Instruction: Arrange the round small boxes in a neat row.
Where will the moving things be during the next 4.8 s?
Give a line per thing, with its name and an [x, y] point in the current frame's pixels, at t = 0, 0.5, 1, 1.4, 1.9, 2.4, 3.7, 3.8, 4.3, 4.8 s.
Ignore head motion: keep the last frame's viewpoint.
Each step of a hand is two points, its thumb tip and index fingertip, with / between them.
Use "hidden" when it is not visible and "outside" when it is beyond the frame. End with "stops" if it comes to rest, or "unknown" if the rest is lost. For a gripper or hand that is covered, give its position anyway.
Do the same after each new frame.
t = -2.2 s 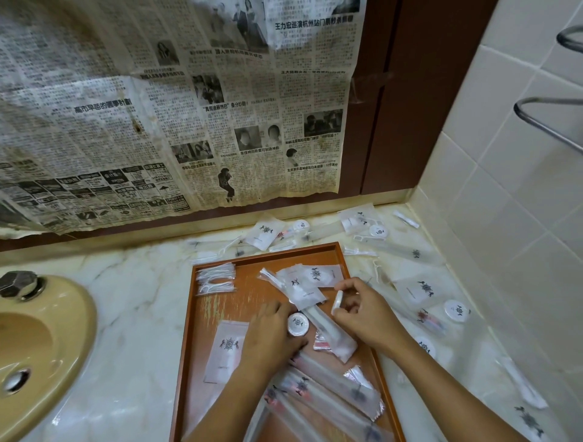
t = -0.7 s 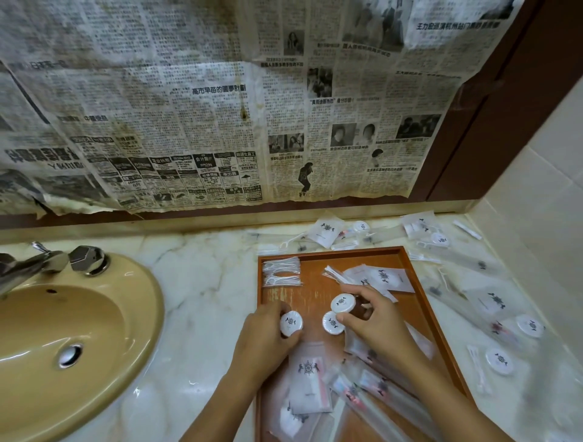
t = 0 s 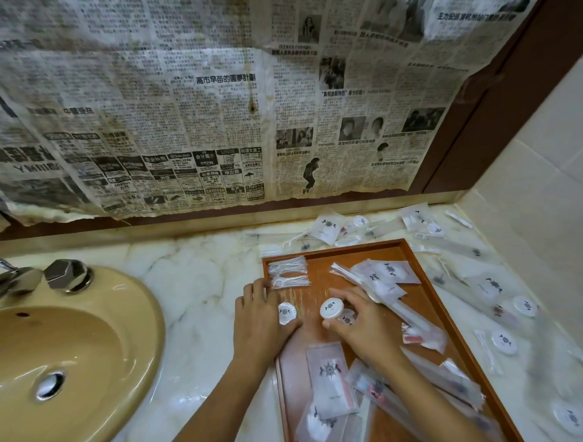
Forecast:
small round white box: [332, 308] [316, 308] [308, 308] stops
small round white box: [347, 317] [347, 317] hidden hidden hidden hidden [344, 315] [345, 313] [358, 343] [378, 379]
left hand: [299, 321]/[276, 301] [290, 318]/[281, 300] [281, 324]/[277, 303] [277, 324]/[277, 307] [277, 324]/[277, 307] [276, 324]/[277, 307] [288, 341]/[285, 313] [296, 350]/[292, 322] [368, 422]/[367, 413] outside
right hand: [324, 324]/[327, 291] [308, 323]/[311, 288] [300, 320]/[302, 287] [297, 324]/[299, 290] [300, 325]/[298, 289] [298, 320]/[300, 291] [352, 325]/[337, 300] [353, 326]/[340, 302] [367, 359]/[362, 343] [397, 398]/[384, 375]

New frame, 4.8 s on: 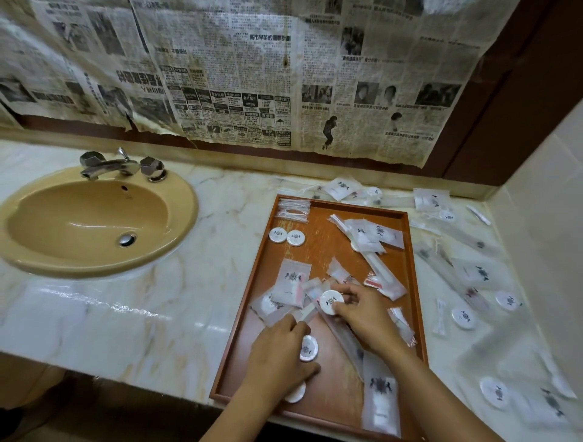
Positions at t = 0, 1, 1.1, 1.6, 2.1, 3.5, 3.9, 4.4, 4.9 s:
small round white box: [332, 302] [326, 308] [327, 307] [319, 282] [289, 274] [301, 258] [300, 259] stops
small round white box: [307, 348] [310, 348] [311, 347] [290, 305] [262, 263] [274, 252] stops
left hand: [320, 361]/[310, 330] [331, 362]/[305, 342] [329, 357]/[308, 335] [300, 312]/[297, 284] [267, 270]/[265, 240] [272, 258]/[280, 240] stops
right hand: [333, 306]/[330, 289] [329, 309]/[328, 300] [330, 308]/[330, 299] [326, 281]/[323, 277] [290, 265]/[287, 266] [300, 249]/[301, 247] [300, 248]/[299, 245] stops

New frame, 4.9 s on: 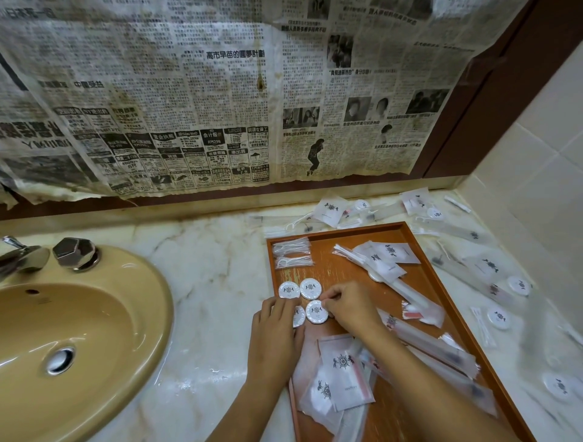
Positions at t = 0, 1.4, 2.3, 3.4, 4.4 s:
small round white box: hidden [387, 273] [389, 277] [364, 300] [348, 331]
frosted sachet with crest logo: [379, 261] [392, 247] [398, 251] [381, 284] [380, 285]
long frosted comb packet: [407, 293] [400, 255] [410, 260] [415, 297] [413, 296]
left hand: [300, 324]/[299, 304] [362, 295]/[366, 286] [388, 280]/[376, 269] [366, 301]/[346, 288] [351, 335]/[338, 317]
right hand: [323, 303]/[320, 302] [409, 260]/[402, 249] [410, 262]/[413, 261] [412, 272]/[397, 251] [391, 335]/[377, 315]

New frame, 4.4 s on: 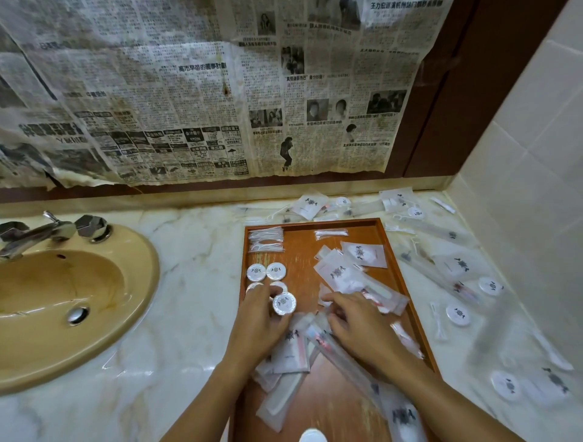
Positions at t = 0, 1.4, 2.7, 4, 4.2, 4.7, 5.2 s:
small round white box: [284, 303] [270, 334] [250, 281] [254, 271] stops
small round white box: [312, 437] [309, 426] [284, 286] [272, 267] stops
left hand: [292, 310]/[283, 293] [269, 347]/[271, 323] [250, 291]/[244, 262] [253, 277]/[253, 255] [258, 276]/[256, 252] stops
right hand: [329, 314]/[320, 295] [290, 429]/[306, 407] [277, 296]/[281, 279] [269, 274]/[274, 267] [268, 276]/[273, 269] [269, 280]/[271, 267] [268, 280]/[269, 266]

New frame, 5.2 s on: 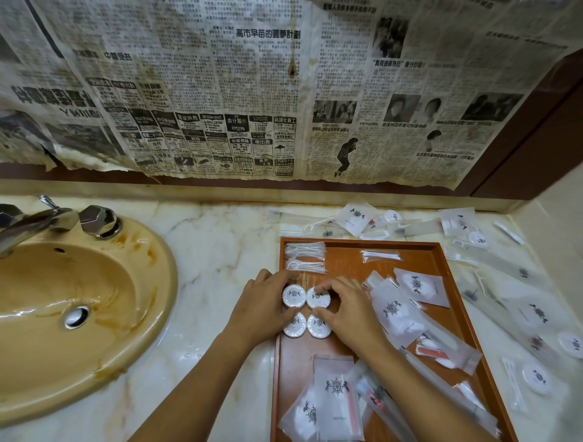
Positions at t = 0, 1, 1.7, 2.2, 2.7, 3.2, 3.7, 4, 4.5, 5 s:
slim cotton swab packet: hidden hidden hidden hidden hidden hidden hidden [407, 295] [410, 297] [379, 278]
left hand: [301, 303]/[299, 271] [318, 327]/[325, 314] [322, 411]/[318, 375] [345, 423]/[351, 387] [366, 386]/[375, 385] [401, 327]/[406, 316] [402, 271]/[403, 275] [394, 280]/[398, 276] [405, 280]/[404, 274] [362, 280]/[364, 282]
right hand: [311, 310]/[314, 293] [382, 343]/[382, 324] outside/[338, 413] outside/[371, 427] [485, 413]/[479, 396] [474, 416]/[466, 416] [451, 315]/[439, 298] [432, 301]/[424, 280] [434, 297]/[423, 285] [394, 251]/[388, 243]

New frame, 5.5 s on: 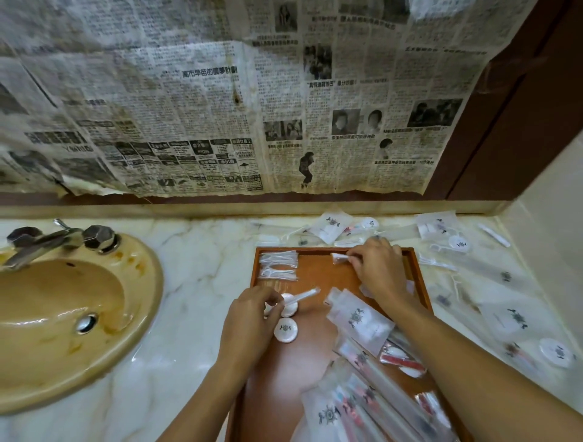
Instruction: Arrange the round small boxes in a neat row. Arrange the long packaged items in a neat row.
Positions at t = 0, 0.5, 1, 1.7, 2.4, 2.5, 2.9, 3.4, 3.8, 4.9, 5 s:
slim cotton swab packet: [345, 258] [326, 294] [305, 343] [264, 377] [263, 376] [262, 377] [268, 376] stops
slim cotton swab packet: [299, 297] [284, 342] [270, 361] [260, 367] [261, 367] [260, 368] [269, 369] [270, 362] stops
small red and white packet: [433, 408] [433, 408] [433, 408] [433, 408] [433, 408] [433, 408] [433, 408] [433, 408] [430, 406] [451, 381] [448, 380]
small red and white packet: [402, 359] [402, 359] [402, 359] [402, 359] [402, 359] [402, 359] [402, 359] [402, 359] [402, 359] [417, 365] [415, 360]
left hand: [282, 306]/[280, 307] [264, 342]/[263, 340] [245, 372]/[251, 369] [239, 354]/[260, 349] [256, 372]/[256, 358] [256, 371]/[258, 359] [257, 374]/[263, 352] [263, 384]/[268, 362] [353, 364]/[358, 352] [415, 354]/[415, 353] [407, 352]/[411, 355]
right hand: [350, 255]/[349, 252] [328, 294]/[326, 288] [298, 346]/[296, 340] [265, 386]/[263, 378] [262, 385]/[263, 384] [261, 386]/[263, 383] [300, 409]/[298, 398] [423, 417]/[424, 404] [448, 410]/[445, 402] [461, 375]/[462, 379] [459, 373]/[456, 374]

